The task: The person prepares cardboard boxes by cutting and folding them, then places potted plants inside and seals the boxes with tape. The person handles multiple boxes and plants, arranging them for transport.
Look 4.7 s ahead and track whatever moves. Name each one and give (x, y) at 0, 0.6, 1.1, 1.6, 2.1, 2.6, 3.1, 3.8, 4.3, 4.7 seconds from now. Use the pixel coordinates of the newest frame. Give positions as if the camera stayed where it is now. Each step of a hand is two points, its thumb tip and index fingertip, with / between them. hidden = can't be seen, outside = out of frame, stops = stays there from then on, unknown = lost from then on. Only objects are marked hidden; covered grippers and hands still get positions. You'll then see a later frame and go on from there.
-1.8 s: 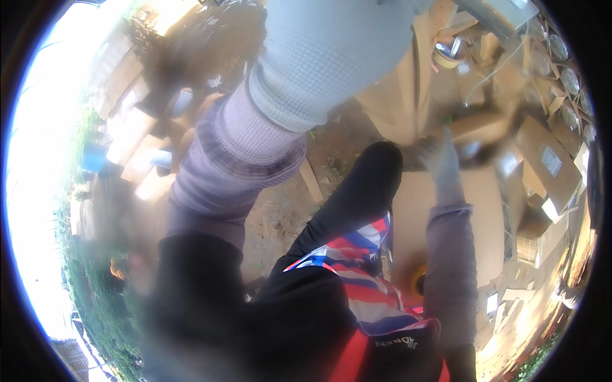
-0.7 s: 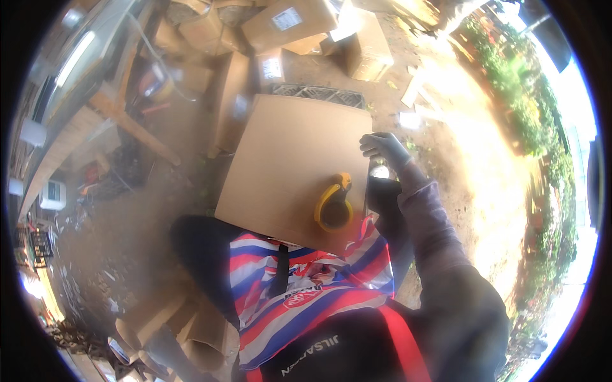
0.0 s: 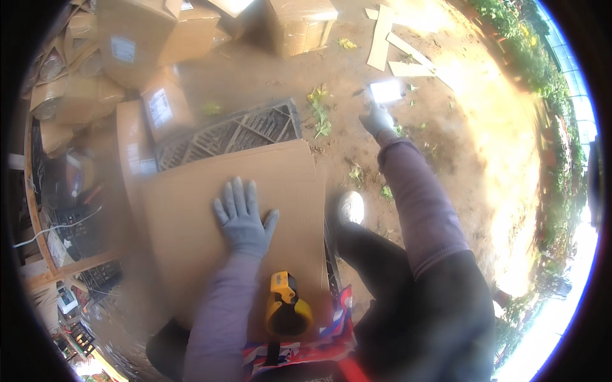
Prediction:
white shipping label: (385, 91) (388, 91) (296, 157) outside outside hidden hidden hidden hidden hidden
yellow tape dispenser: (287, 308) (287, 308) (287, 308) (287, 308) (287, 308) (287, 284) (281, 275) (345, 202) hidden hidden
stack of plain cardboard sheets: (239, 239) (239, 239) (239, 239) (239, 239) (239, 239) (239, 239) (243, 238) (215, 261) (199, 291) outside
left hand: (273, 210)/(250, 181) (276, 222)/(243, 199) (277, 224)/(246, 183) outside outside (171, 373)/(142, 366) (198, 276)/(191, 266) (177, 330)/(179, 312) (190, 374)/(193, 356) outside
right hand: (360, 114)/(370, 97) (379, 95)/(384, 94) (357, 150)/(342, 142) (278, 265)/(254, 242) (314, 250)/(308, 227) (274, 295)/(282, 264) (297, 252)/(280, 238) (320, 249)/(324, 230) unknown

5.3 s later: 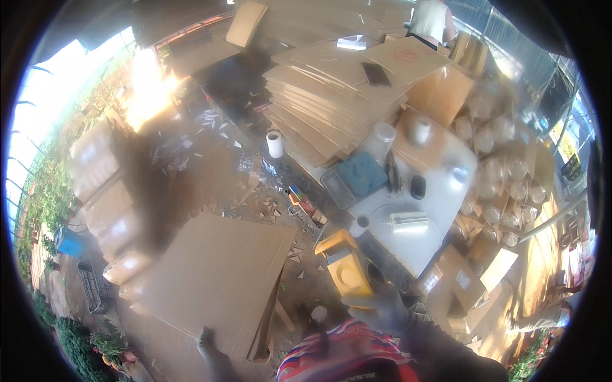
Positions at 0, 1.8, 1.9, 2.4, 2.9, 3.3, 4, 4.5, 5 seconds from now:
yellow tape dispenser: (346, 267) (241, 96) stops
stack of plain cardboard sheets: (218, 279) (196, 50) (200, 48) (250, 11) (291, 23) (295, 30) (273, 21) stops
left hand: (203, 330)/(210, 326) (179, 97)/(181, 97) (183, 94)/(184, 94) (224, 59)/(227, 56) (227, 71)/(231, 65) (225, 72)/(229, 66) (228, 70)/(231, 62) (178, 83)/(179, 86) (184, 78)/(184, 81)
right hand: (354, 309)/(350, 300) (207, 65)/(208, 68) (208, 63)/(209, 65) (263, 31)/(268, 29) (307, 53)/(312, 53) (317, 57)/(322, 58) (263, 61)/(271, 63) (210, 77)/(212, 82) (216, 76)/(223, 72)

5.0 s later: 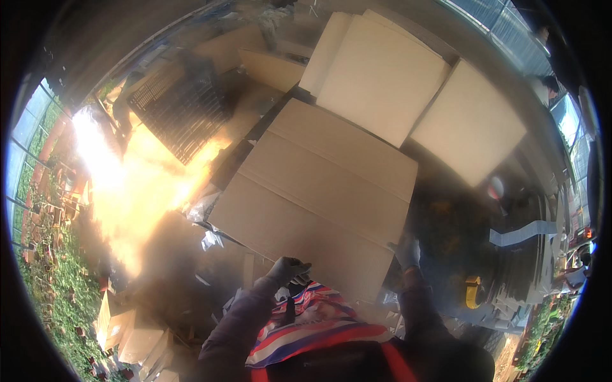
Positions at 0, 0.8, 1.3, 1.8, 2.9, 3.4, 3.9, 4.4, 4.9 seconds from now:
creased cardboard sheets: (320, 196) (335, 177) stops
stack of pale cardboard sheets: (378, 76) (378, 77) (382, 74) (385, 71) (369, 114) (392, 41) (374, 62) (375, 70) (366, 56)
left hand: (308, 262)/(307, 263) (295, 184)/(282, 163) (321, 87)/(299, 62) (346, 58)/(334, 46) (319, 89)/(319, 86) (298, 47)/(290, 45) (337, 103)/(322, 93) (323, 71)/(320, 67) (313, 59)/(310, 56)
right hand: (390, 242)/(402, 232) (406, 112)/(403, 111) (409, 121)/(410, 118) (404, 121)/(410, 115) (409, 130)/(413, 125) (441, 44)/(443, 32) (409, 77)/(438, 70) (410, 110)/(413, 108) (401, 96)/(400, 95)

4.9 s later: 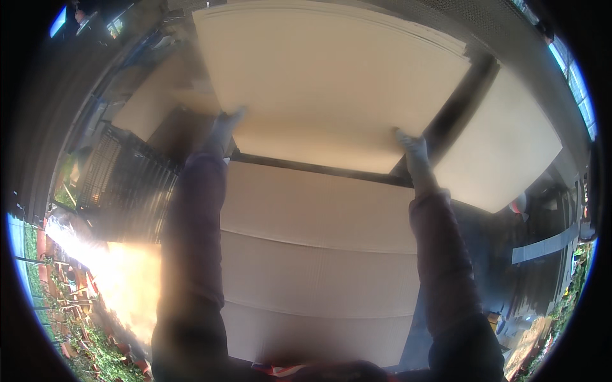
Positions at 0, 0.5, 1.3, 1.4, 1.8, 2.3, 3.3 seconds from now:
stack of plain cardboard sheets: (497, 141) (497, 141) (489, 142) (487, 139) (485, 143) (479, 158) (471, 137)
stack of pale cardboard sheets: (330, 86) (330, 83) (365, 105) stops
left hand: (242, 109)/(239, 103) (250, 128)/(216, 129) (391, 278)/(390, 256) (390, 279)/(391, 257) (389, 282)/(386, 258) (395, 295)/(394, 270) (395, 281)/(393, 258)
right hand: (398, 130)/(396, 125) (381, 133)/(400, 124) (496, 205)/(504, 202) (502, 197)/(509, 192) (502, 192)/(506, 187) (496, 197)/(497, 191) (428, 317)/(425, 314)

